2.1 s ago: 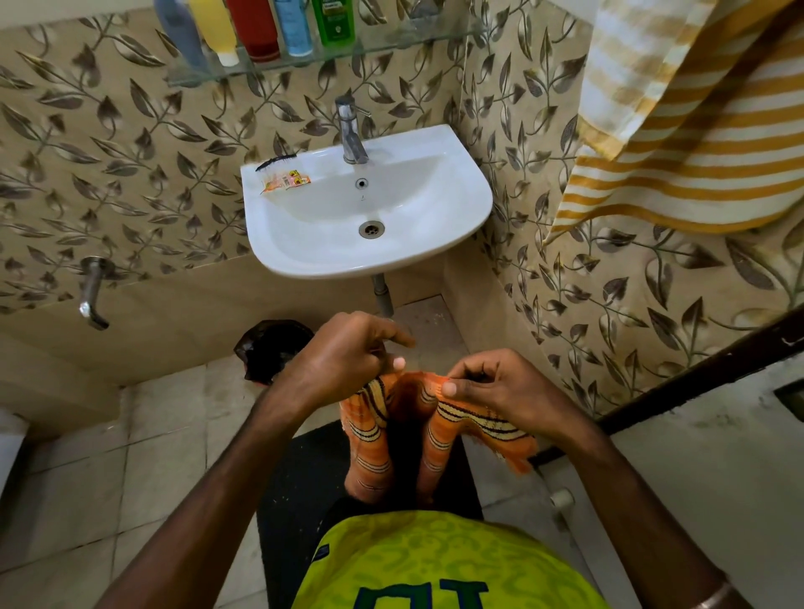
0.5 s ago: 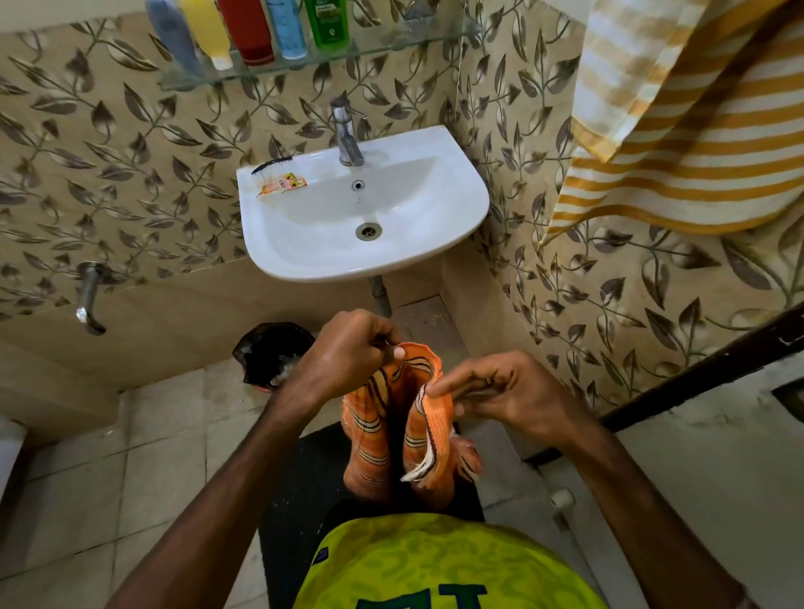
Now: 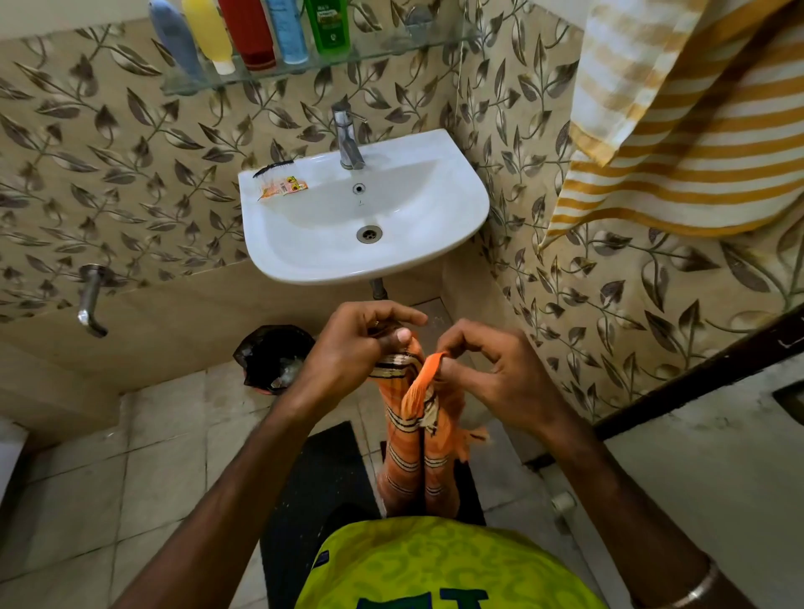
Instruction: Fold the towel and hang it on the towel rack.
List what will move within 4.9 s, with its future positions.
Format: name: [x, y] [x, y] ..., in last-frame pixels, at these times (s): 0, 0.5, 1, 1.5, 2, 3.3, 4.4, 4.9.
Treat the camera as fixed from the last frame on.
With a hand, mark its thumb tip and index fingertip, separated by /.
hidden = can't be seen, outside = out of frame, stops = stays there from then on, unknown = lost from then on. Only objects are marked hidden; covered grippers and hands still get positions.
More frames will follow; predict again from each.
orange plaid towel: [421, 427] [443, 429] [432, 427] [404, 442] [419, 428] [398, 410] [404, 421] [398, 424]
left hand: [405, 332]/[421, 318] [411, 350]/[428, 300] [424, 384]/[440, 310] [395, 380]/[444, 323] [400, 344]/[407, 348] [363, 300]/[378, 293] [422, 356]/[426, 348] [366, 344]/[394, 328]
right hand: [434, 362]/[436, 361] [427, 358]/[427, 346] [422, 367]/[442, 371] [412, 402]/[414, 390] [416, 372]/[430, 367] [433, 379]/[436, 367] [429, 396]/[425, 384] [429, 380]/[430, 374]

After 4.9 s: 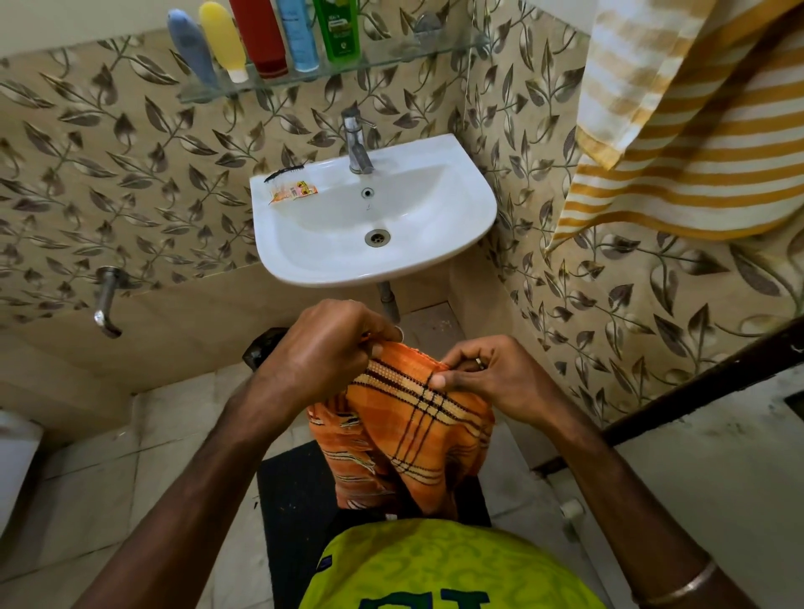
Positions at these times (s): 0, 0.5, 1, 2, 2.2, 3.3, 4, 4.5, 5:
orange plaid towel: [404, 424] [442, 440] [419, 432] [430, 441] [424, 436] [425, 448] [404, 430] [425, 448] [418, 445]
left hand: [374, 344]/[401, 329] [429, 368]/[436, 369] [406, 357]/[416, 356] [421, 375]/[430, 370] [408, 370]/[414, 365] [426, 382]/[430, 374] [378, 360]/[387, 350] [462, 410]/[439, 352] [436, 378]/[433, 368]
right hand: [435, 381]/[436, 375] [439, 387]/[437, 380] [447, 400]/[446, 385] [449, 410]/[448, 393] [453, 404]/[455, 387] [462, 412]/[456, 398] [446, 381]/[455, 370] [434, 376]/[446, 365] [449, 410]/[444, 398]

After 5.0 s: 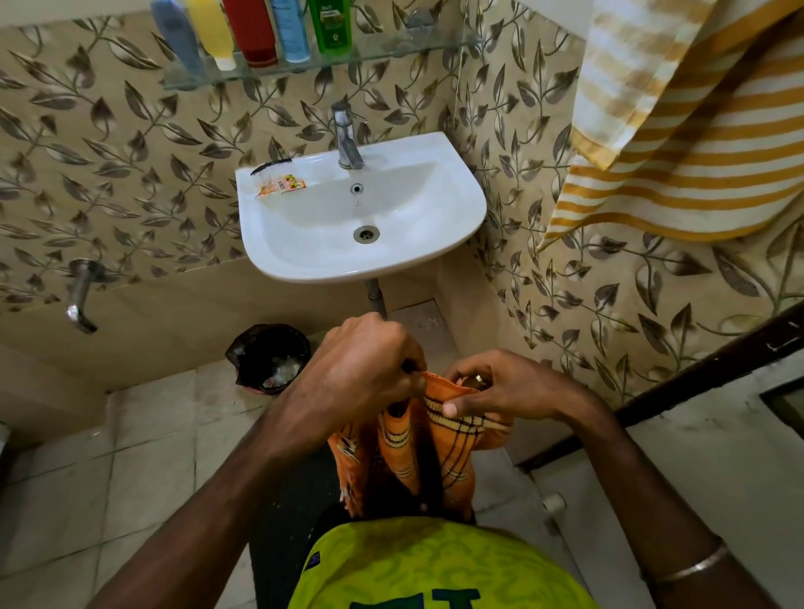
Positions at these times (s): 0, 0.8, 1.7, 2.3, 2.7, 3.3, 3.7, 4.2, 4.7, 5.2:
orange plaid towel: [412, 442] [404, 427] [411, 438] [416, 440] [421, 440] [426, 446] [443, 441] [435, 432] [421, 419] [411, 407]
left hand: [431, 375]/[427, 364] [385, 374]/[400, 337] [404, 392]/[408, 381] [430, 393]/[436, 379] [418, 395]/[423, 382] [458, 427]/[452, 347] [451, 382]/[451, 375] [440, 385]/[440, 376] [415, 373]/[418, 367] [394, 339]/[397, 336]
right hand: [443, 406]/[437, 395] [437, 391]/[438, 384] [460, 403]/[456, 385] [442, 400]/[440, 387] [470, 401]/[462, 385] [452, 389]/[449, 379] [458, 391]/[459, 375] [499, 374]/[487, 359] [501, 351]/[499, 344] [512, 350]/[505, 351]

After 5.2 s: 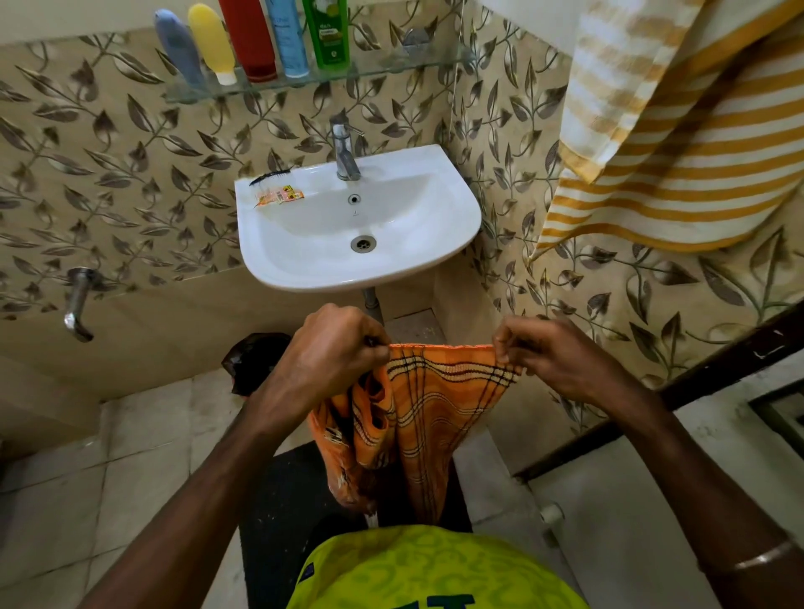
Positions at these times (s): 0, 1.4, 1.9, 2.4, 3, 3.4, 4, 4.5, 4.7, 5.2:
orange plaid towel: [404, 414] [421, 403] [427, 405] [428, 415] [408, 409] [399, 371] [403, 354] [411, 358] [410, 378] [401, 355]
left hand: [389, 347]/[391, 343] [408, 314]/[410, 300] [423, 324]/[429, 307] [428, 343]/[435, 319] [393, 326]/[411, 305] [345, 297]/[357, 273] [292, 278]/[292, 245] [281, 281]/[289, 268] [280, 278]/[287, 264] [289, 271]/[295, 257]
right hand: [504, 358]/[497, 358] [428, 339]/[428, 327] [423, 333]/[429, 321] [424, 332]/[461, 331] [439, 387]/[439, 360] [480, 391]/[486, 372] [527, 292]/[525, 249] [512, 274]/[509, 267] [512, 326]/[509, 320] [513, 288]/[515, 289]

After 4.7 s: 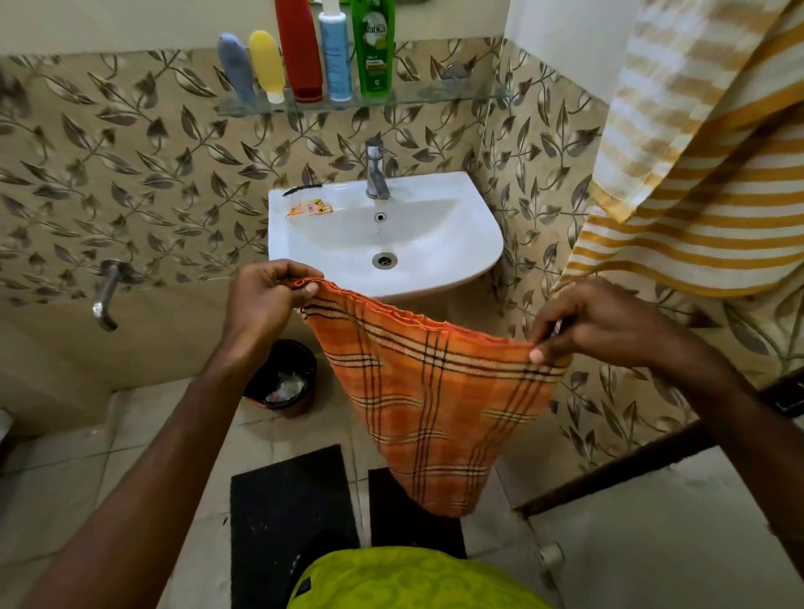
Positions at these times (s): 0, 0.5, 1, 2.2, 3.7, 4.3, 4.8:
orange plaid towel: [430, 396] [421, 372] [408, 360] [436, 353] [412, 327] [415, 232] [427, 268]
left hand: [312, 287]/[321, 274] [321, 281]/[328, 269] [321, 274]/[329, 262] [430, 313]/[433, 286] [367, 208]/[372, 188] [384, 262]/[400, 236] [405, 243]/[408, 226]
right hand: [534, 353]/[531, 347] [536, 316]/[539, 317] [521, 351]/[459, 305] [448, 308]/[446, 257] [461, 268]/[450, 252] [462, 128]/[444, 114] [511, 75]/[460, 110]

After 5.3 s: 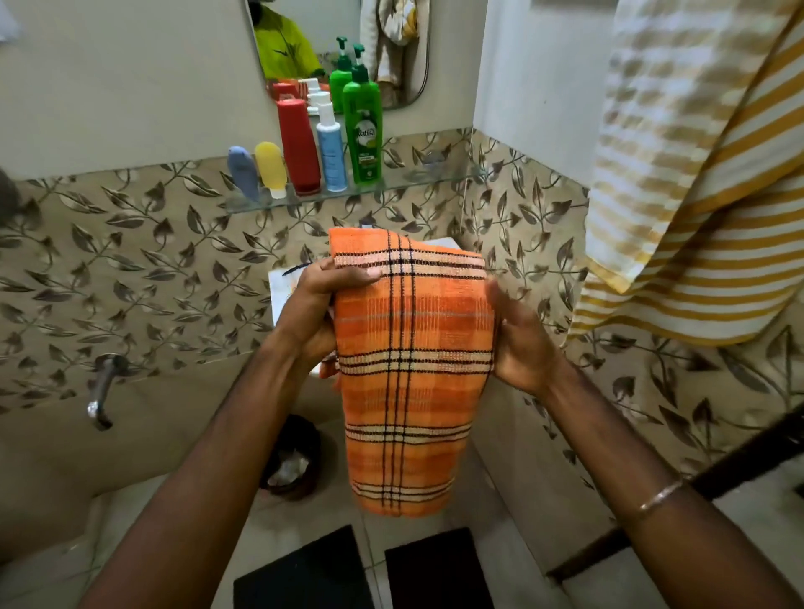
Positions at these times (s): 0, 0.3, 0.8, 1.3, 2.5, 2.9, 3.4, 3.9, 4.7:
orange plaid towel: [408, 364] [387, 353] [373, 325] [409, 205] outside outside outside outside outside
left hand: [380, 280]/[392, 263] [346, 252]/[373, 264] [361, 235]/[372, 227] [393, 118]/[396, 96] outside outside outside outside outside
right hand: [475, 277]/[436, 288] [434, 271]/[417, 260] [444, 244]/[458, 230] [478, 148]/[483, 94] outside outside outside outside outside

